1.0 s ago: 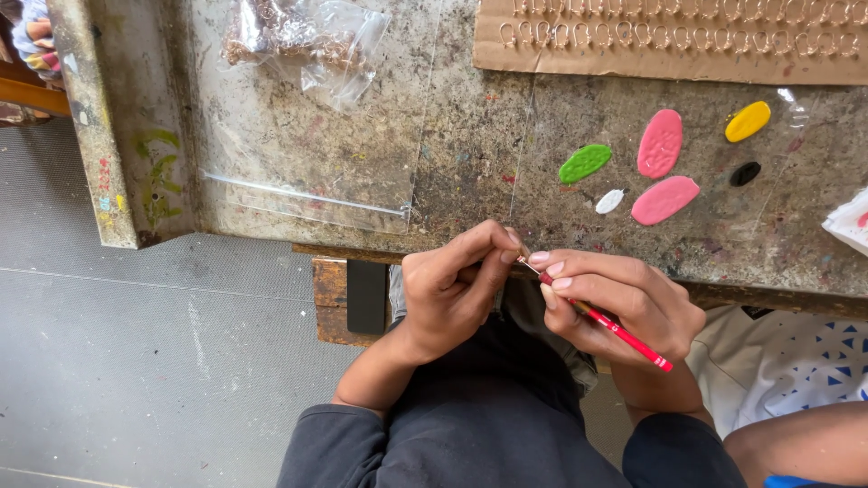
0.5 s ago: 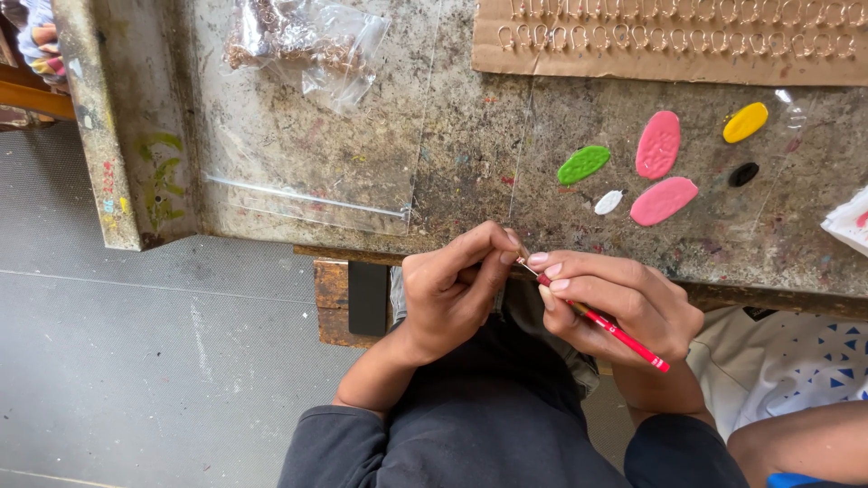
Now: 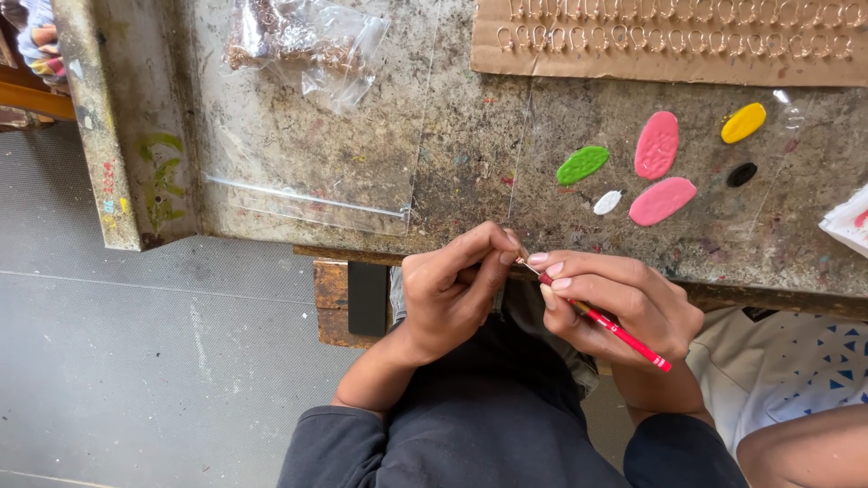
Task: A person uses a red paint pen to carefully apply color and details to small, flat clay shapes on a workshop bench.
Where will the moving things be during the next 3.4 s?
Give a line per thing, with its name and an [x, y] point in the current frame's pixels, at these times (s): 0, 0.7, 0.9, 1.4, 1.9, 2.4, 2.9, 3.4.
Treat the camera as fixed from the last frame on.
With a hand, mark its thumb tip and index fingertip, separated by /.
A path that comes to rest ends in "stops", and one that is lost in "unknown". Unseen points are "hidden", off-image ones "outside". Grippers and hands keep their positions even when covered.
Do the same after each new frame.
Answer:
red paint pen: [599, 319] [615, 314] [772, 304] [859, 171] outside [616, 296] stops
left hand: [507, 248]/[512, 243] [504, 251]/[509, 253] [506, 256]/[511, 258] [510, 253]/[513, 265] [509, 252]/[516, 254] stops
right hand: [543, 281]/[557, 288] [569, 288]/[587, 289] [712, 226]/[707, 254] [786, 132]/[812, 137] [837, 176]/[859, 177] [554, 269]/[564, 275] stops

